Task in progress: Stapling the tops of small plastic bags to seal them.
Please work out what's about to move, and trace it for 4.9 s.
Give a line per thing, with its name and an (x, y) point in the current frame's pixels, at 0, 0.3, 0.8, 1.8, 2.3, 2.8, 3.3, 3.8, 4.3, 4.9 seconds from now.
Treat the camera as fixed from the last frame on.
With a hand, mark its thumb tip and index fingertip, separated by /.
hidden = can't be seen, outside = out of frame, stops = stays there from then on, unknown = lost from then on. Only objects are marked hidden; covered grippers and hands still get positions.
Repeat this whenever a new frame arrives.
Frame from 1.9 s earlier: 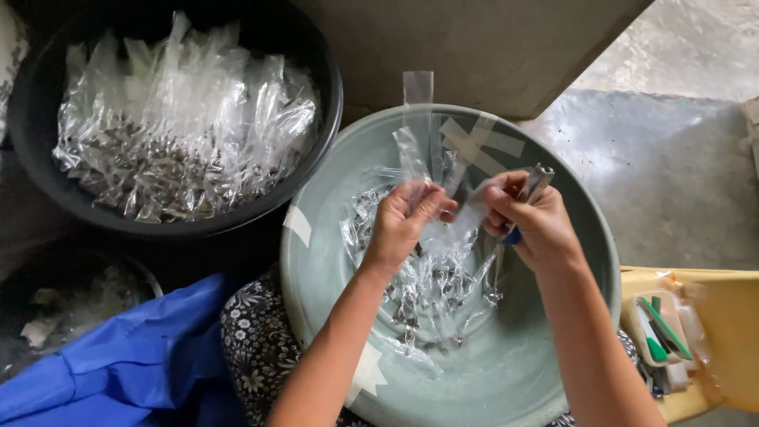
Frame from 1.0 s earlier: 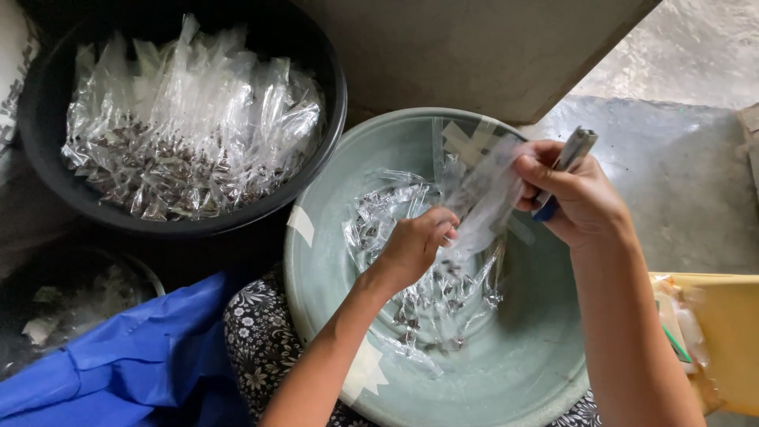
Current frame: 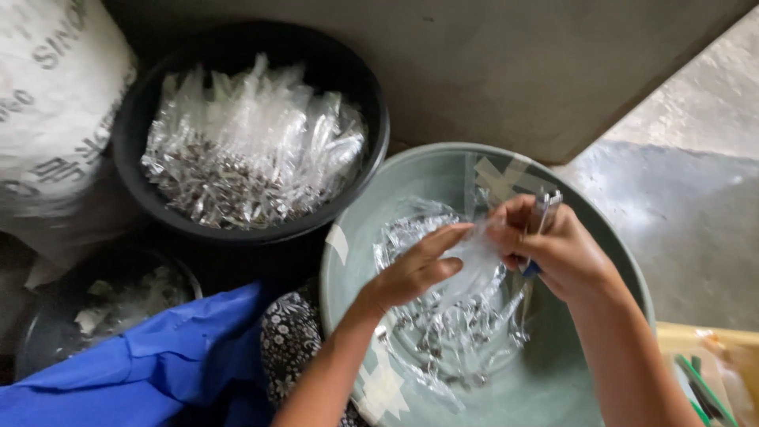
small blue metal stapler: (540, 228) (536, 226) (552, 224) (600, 235) (542, 316) (524, 310) (545, 240) (602, 213) (526, 242) (557, 235)
bunch of small clear plastic bags: (474, 263) (476, 261) (475, 252) (294, 177) hidden hidden hidden hidden hidden hidden
bunch of small clear plastic bags: hidden hidden hidden hidden hidden hidden (504, 241) (510, 229) (469, 250) (486, 256)
left hand: (463, 263)/(483, 238) (504, 252)/(502, 256) (475, 250)/(479, 281) (298, 221)/(311, 205) (319, 172)/(312, 152) (500, 276)/(496, 278) (509, 246)/(502, 236) (451, 272)/(453, 270) (457, 211)/(458, 214) (477, 241)/(487, 254)
right hand: (489, 235)/(495, 224) (489, 229)/(496, 222) (518, 202)/(519, 198) (588, 209)/(576, 227) (529, 320)/(538, 330) (509, 313)/(515, 317) (517, 227)/(520, 223) (573, 192)/(578, 195) (492, 255)/(494, 228) (513, 233)/(518, 225)

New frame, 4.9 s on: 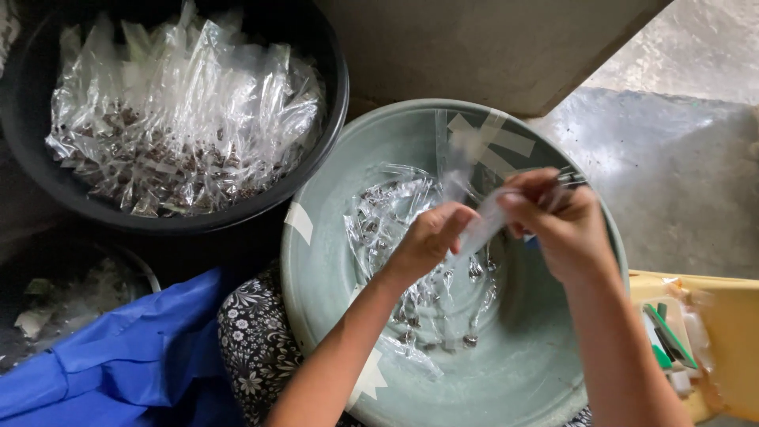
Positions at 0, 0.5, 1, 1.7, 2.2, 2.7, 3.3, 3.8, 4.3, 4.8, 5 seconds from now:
small blue metal stapler: (555, 202) (627, 200) (635, 219) (572, 201) (570, 199) (516, 189) (496, 223) (465, 248) (526, 232) (533, 220) (539, 211)
bunch of small clear plastic bags: (474, 228) (533, 243) (549, 204) (495, 223) (495, 224) (477, 248) (104, 114) hidden hidden hidden hidden
bunch of small clear plastic bags: hidden hidden hidden hidden hidden hidden hidden (447, 253) (484, 231) (476, 216) (474, 226)
left hand: (465, 212)/(474, 224) (515, 302)/(516, 305) (438, 226)/(424, 230) (478, 235)/(492, 203) (493, 225)/(496, 263) (483, 257)/(481, 280) (128, 101)/(102, 99) (393, 160)/(385, 150) (434, 206)/(434, 213) (466, 205)/(471, 193) (464, 224)/(472, 215)
right hand: (505, 201)/(511, 192) (573, 205)/(575, 192) (588, 216)/(594, 209) (526, 205)/(529, 202) (535, 172)/(532, 161) (511, 155)/(499, 191) (486, 231)/(479, 225) (448, 248)/(450, 244) (495, 223)/(498, 221) (497, 210)/(494, 195) (505, 197)/(504, 195)

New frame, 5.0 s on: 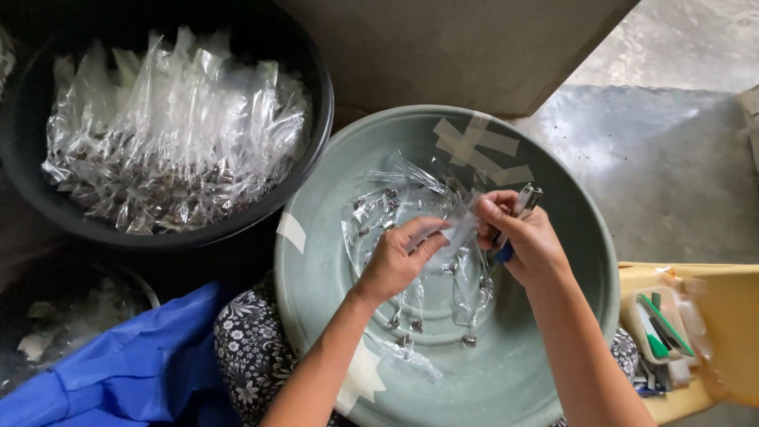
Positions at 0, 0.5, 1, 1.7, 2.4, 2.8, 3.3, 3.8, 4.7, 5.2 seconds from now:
small blue metal stapler: (518, 217) (539, 212) (601, 231) (506, 237) (521, 222) (491, 220) (521, 194) (520, 208) (472, 218) (578, 196)
bunch of small clear plastic bags: (453, 235) (476, 249) (520, 212) (458, 228) (441, 227) (443, 233) (455, 228) (453, 231) (434, 247) (156, 152)
left hand: (442, 233)/(451, 224) (473, 290)/(469, 308) (412, 210)/(397, 200) (449, 209)/(443, 208) (423, 217)/(417, 210) (432, 234)/(441, 208) (436, 250)/(448, 225) (434, 243)/(450, 225) (438, 254)/(437, 270) (190, 193)/(184, 178)
right hand: (483, 204)/(483, 202) (498, 218)/(501, 211) (559, 228)/(563, 221) (471, 239)/(472, 220) (477, 217)/(491, 182) (453, 219)/(456, 194) (478, 192)/(482, 183) (478, 218)/(474, 192) (470, 178)/(447, 207) (564, 176)/(560, 188)

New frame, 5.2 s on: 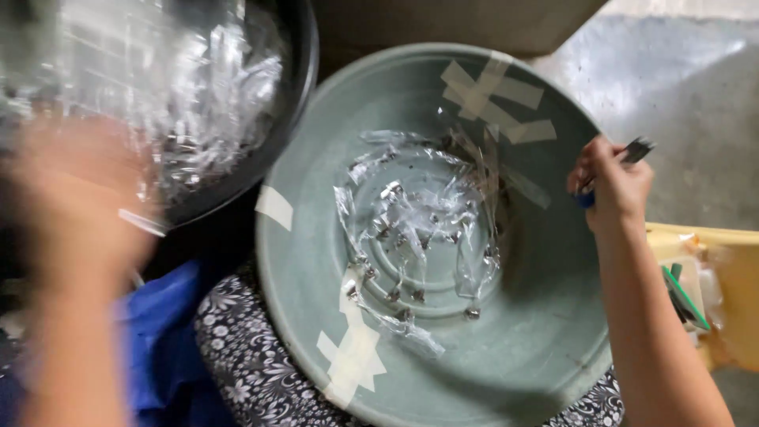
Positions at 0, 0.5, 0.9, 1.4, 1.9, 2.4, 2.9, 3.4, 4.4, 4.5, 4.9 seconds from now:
small blue metal stapler: (614, 166) (501, 179) (500, 174) (560, 182) (537, 179) (519, 173) (534, 172) (458, 218) (506, 190) (518, 185) (507, 180)
bunch of small clear plastic bags: hidden hidden (479, 181) (517, 185) (476, 181) (432, 195) (437, 194) (419, 230) (418, 215) (426, 207) (433, 216)
left hand: (156, 163)/(146, 145) (240, 94)/(228, 68) (459, 215)/(456, 202) (445, 156)/(447, 151) (486, 181)/(490, 175) (452, 190)/(454, 184) (394, 161)/(401, 161) (409, 150)/(438, 145) (390, 160)/(398, 146) (400, 174)/(406, 159) (417, 199)/(433, 193)
right hand: (600, 142)/(593, 155) (485, 187)/(506, 181) (486, 176)/(487, 174) (523, 181)/(522, 181) (502, 166)/(496, 171) (465, 172)/(468, 150) (486, 158)/(492, 155) (410, 243)/(430, 241) (435, 187)/(454, 207) (447, 184)/(460, 183) (445, 192)/(456, 180)

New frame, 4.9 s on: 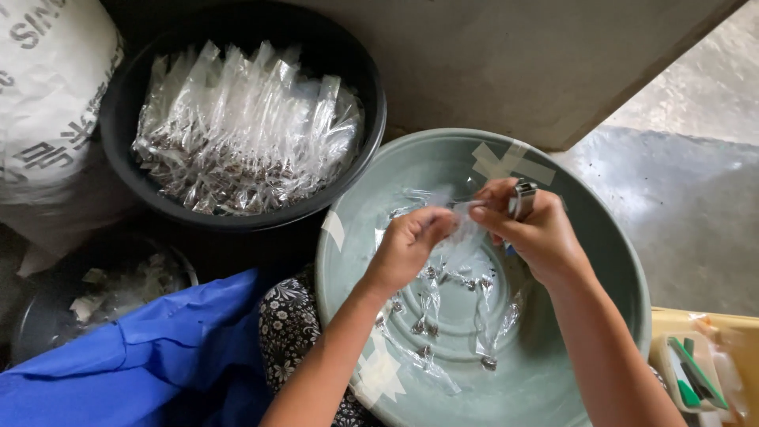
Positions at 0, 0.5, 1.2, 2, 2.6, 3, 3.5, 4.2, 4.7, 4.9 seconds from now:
small blue metal stapler: (519, 210) (529, 216) (561, 225) (519, 211) (533, 201) (490, 218) (546, 205) (464, 267) (534, 255) (520, 256)
bunch of small clear plastic bags: (460, 235) (472, 238) (486, 220) (467, 237) (459, 223) (454, 240) (389, 204) hidden hidden hidden
bunch of small clear plastic bags: hidden hidden hidden hidden hidden hidden hidden (452, 269) (506, 235) (487, 235)
left hand: (449, 220)/(461, 219) (457, 253)/(471, 227) (360, 254)/(368, 249) (482, 242)/(486, 247) (458, 230)/(463, 264) (453, 248)/(456, 272) (359, 231)/(361, 224) (395, 178)/(398, 171) (464, 252)/(464, 254) (468, 218)/(470, 221)
right hand: (471, 216)/(481, 208) (485, 228)/(492, 214) (521, 226)/(528, 218) (475, 222)/(481, 212) (498, 180)/(499, 171) (489, 180)/(465, 207) (550, 174)/(534, 195) (462, 274)/(459, 264) (513, 247)/(513, 242) (497, 247)/(498, 245)

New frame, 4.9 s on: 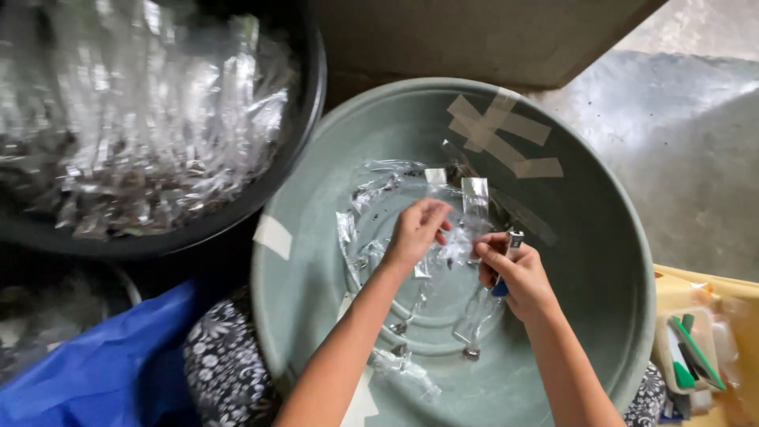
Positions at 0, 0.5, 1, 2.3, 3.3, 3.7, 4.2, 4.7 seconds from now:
small blue metal stapler: (508, 257) (505, 251) (481, 243) (530, 233) (647, 235) (620, 226) (516, 234) (544, 253)
bunch of small clear plastic bags: (468, 231) (450, 249) (430, 258) (467, 242) (536, 215) (536, 220) (469, 239) (461, 275)
left hand: (446, 208)/(449, 210) (447, 232)/(459, 243) (427, 247)/(443, 279) (460, 230)/(464, 202) (419, 215)/(419, 212) (425, 219)/(420, 219) (453, 226)/(446, 205) (448, 255)/(396, 160)
right hand: (481, 247)/(481, 242) (462, 237)/(467, 244) (440, 248)/(438, 219) (487, 233)/(495, 203) (593, 222)/(609, 209) (572, 221)/(581, 210) (478, 248)/(484, 241) (486, 271)/(494, 212)

